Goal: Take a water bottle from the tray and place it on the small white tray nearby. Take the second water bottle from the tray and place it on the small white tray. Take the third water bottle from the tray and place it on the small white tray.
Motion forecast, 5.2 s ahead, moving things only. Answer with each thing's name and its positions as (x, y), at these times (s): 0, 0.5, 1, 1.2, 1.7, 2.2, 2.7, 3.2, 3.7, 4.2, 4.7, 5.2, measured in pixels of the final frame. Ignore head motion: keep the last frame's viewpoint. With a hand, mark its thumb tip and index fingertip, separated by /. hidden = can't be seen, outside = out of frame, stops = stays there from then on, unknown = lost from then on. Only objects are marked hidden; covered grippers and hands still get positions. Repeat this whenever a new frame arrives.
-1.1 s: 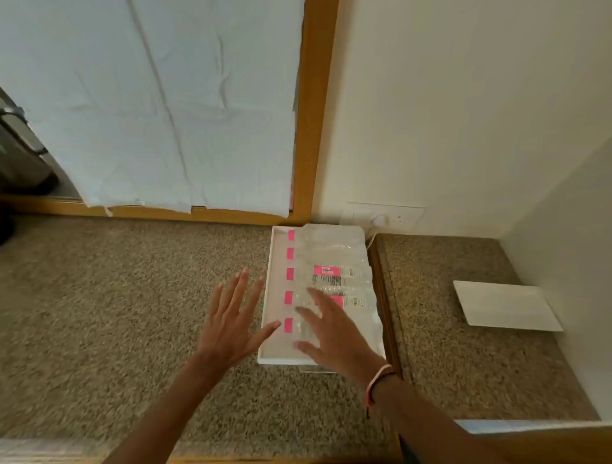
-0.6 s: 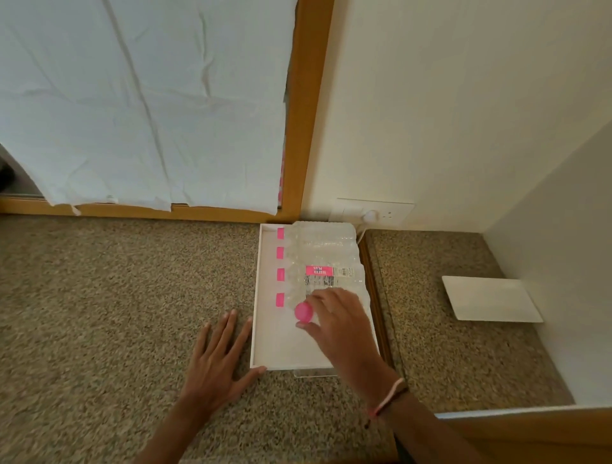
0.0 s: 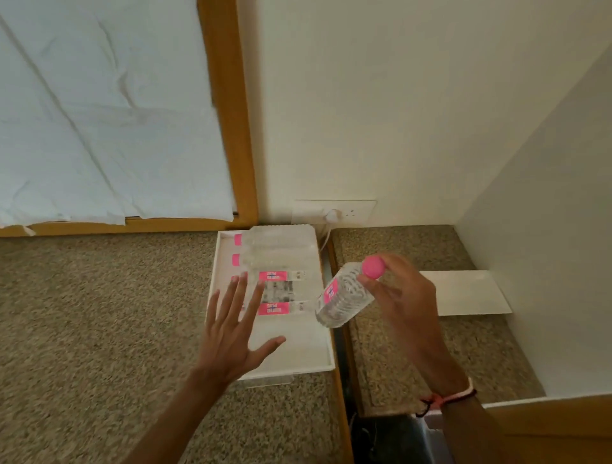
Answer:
clear water bottle with pink cap: (346, 294) (449, 270) stops
clear water bottle with pink cap: (277, 308) (277, 308) (277, 308) (277, 308) (277, 308) (280, 311) (294, 276) (473, 217) (521, 249) (483, 270) stops
left hand: (282, 336)/(259, 285) (417, 313)/(390, 272) (417, 320)/(392, 285) (420, 312)/(393, 276) (303, 304)/(276, 259) (213, 340)/(202, 311) (211, 336)/(200, 307) (362, 289)/(337, 246) (420, 312)/(393, 277) (418, 319)/(393, 285) (367, 290)/(340, 246) (218, 330)/(202, 300)
right hand: (361, 275)/(368, 254) (467, 264)/(468, 247) (462, 270)/(464, 255) (461, 264)/(463, 249) (351, 270)/(354, 261) (245, 314)/(238, 308) (288, 278)/(300, 256) (501, 206)/(526, 179) (532, 240)/(544, 217) (487, 266)/(492, 248) (474, 226)/(481, 216) (243, 294)/(240, 272)

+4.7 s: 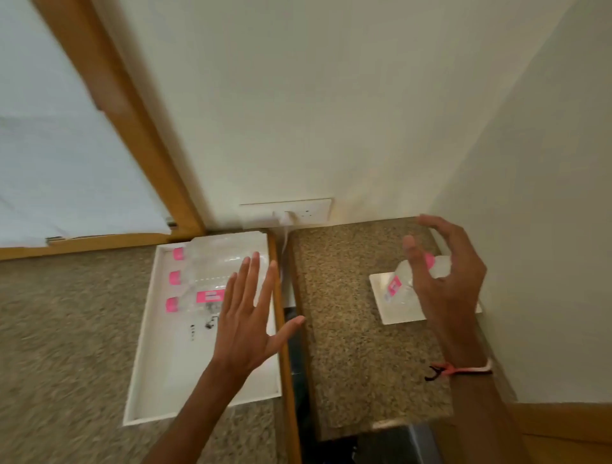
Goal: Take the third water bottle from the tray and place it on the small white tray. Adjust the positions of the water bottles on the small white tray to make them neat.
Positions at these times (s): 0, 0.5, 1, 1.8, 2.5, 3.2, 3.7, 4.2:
clear water bottle with pink cap: (406, 279) (406, 279) (406, 279) (406, 279) (406, 279) (406, 279) (402, 283) (355, 284)
clear water bottle with pink cap: (440, 271) (440, 271) (440, 271) (440, 271) (440, 271) (440, 271) (436, 273) (390, 281)
clear water bottle with pink cap: (214, 299) (214, 299) (193, 312) (460, 193) (470, 266) (462, 271) (458, 270) (412, 281)
small white rectangular tray: (424, 295) (424, 295) (424, 295) (424, 295) (424, 295) (424, 295) (418, 300) (380, 305)
left hand: (301, 314)/(271, 263) (136, 370)/(127, 332) (132, 369)/(135, 341) (336, 294)/(308, 252) (383, 329)/(358, 291) (381, 299)/(367, 273) (382, 302)/(376, 277) (338, 307)/(335, 283)
right hand: (411, 237)/(421, 223) (173, 321)/(170, 296) (190, 304)/(199, 278) (498, 186)/(523, 155) (479, 264)/(482, 241) (472, 323)/(476, 320) (459, 311)/(452, 310) (427, 317)/(427, 325)

